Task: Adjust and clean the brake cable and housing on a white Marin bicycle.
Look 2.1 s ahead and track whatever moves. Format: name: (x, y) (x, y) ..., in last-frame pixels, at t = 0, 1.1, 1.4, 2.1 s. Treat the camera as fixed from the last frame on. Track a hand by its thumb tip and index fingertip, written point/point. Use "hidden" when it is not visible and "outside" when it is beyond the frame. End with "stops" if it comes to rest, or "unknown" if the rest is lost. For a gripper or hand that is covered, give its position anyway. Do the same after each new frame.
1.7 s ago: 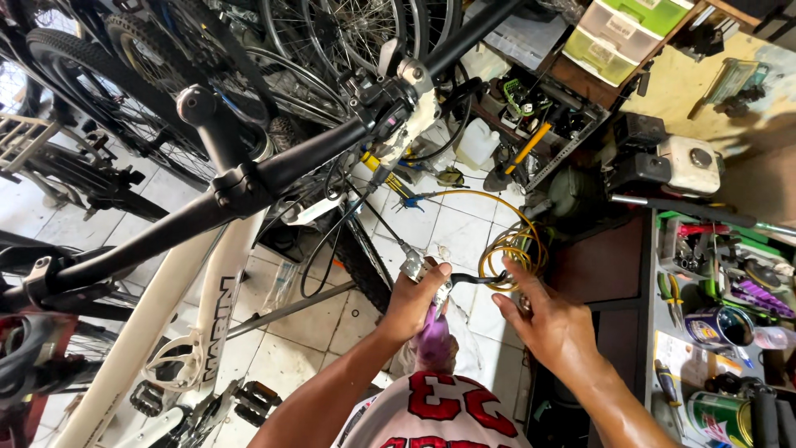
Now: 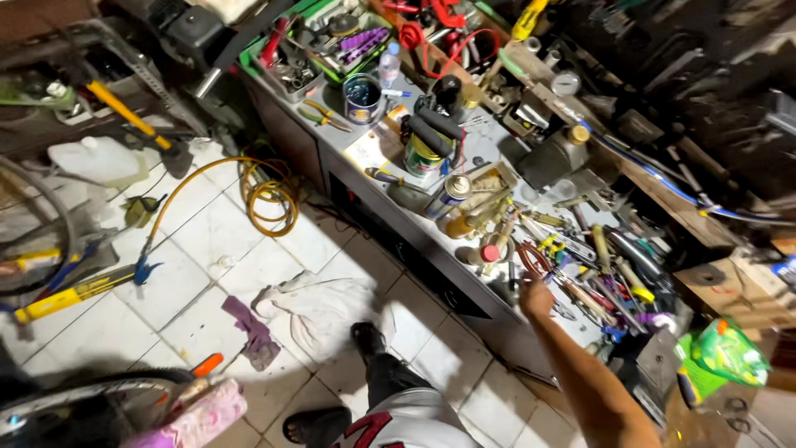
purple cleaning cloth: (193, 419) outside outside outside
right hand: (515, 281)/(519, 277) outside outside outside

